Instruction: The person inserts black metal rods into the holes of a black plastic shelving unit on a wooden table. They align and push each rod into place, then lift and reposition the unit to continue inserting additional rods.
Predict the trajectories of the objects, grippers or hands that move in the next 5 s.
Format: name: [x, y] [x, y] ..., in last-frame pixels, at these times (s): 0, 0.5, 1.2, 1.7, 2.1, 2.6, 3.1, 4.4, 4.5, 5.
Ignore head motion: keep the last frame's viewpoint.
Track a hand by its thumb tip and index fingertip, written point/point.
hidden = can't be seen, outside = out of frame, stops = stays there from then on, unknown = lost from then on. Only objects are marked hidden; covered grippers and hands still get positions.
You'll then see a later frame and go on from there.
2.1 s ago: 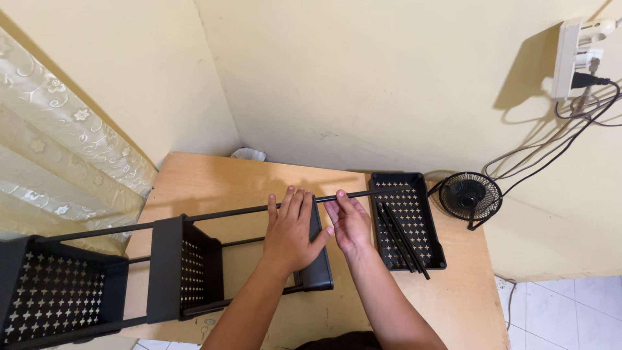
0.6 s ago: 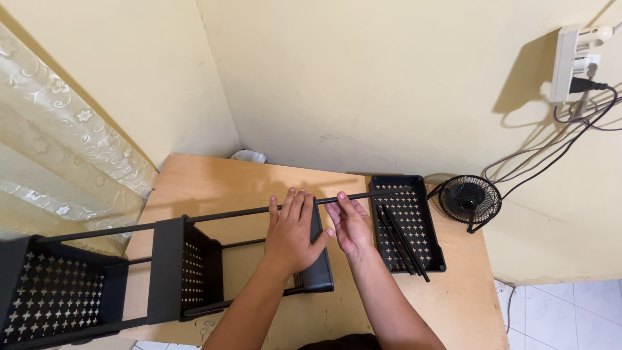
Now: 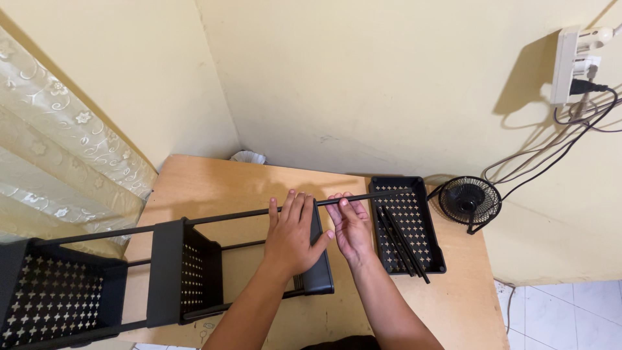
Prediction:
right hand: [344, 201]/[345, 196] [345, 195]/[340, 199] [343, 205]/[338, 209] [337, 207]/[342, 196] [334, 203]/[332, 216] [338, 207]/[336, 207] [338, 208]/[329, 197] [340, 206]/[333, 204] [340, 206]/[334, 204] [335, 205]/[328, 203]

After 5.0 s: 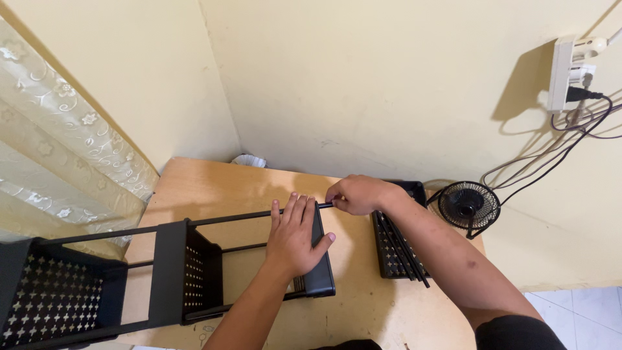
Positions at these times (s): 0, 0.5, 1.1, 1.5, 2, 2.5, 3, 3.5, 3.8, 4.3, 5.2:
right hand: [336, 205]/[330, 203] [338, 208]/[336, 203] [335, 209]/[336, 203] [341, 206]/[338, 206] [339, 209]/[339, 203] [344, 207]/[341, 204] [351, 205]/[346, 203] [350, 207]/[348, 201] [357, 204]/[350, 200] [353, 206]/[350, 198] [359, 206]/[354, 198]

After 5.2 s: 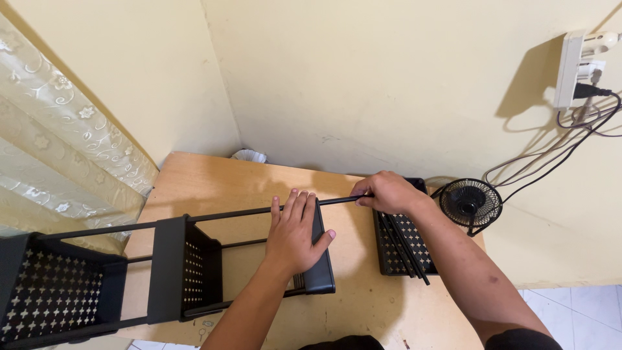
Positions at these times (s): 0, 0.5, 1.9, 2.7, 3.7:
right hand: [361, 204]/[355, 196] [363, 203]/[358, 197] [343, 206]/[339, 201] [341, 205]/[335, 199] [365, 222]/[364, 221]

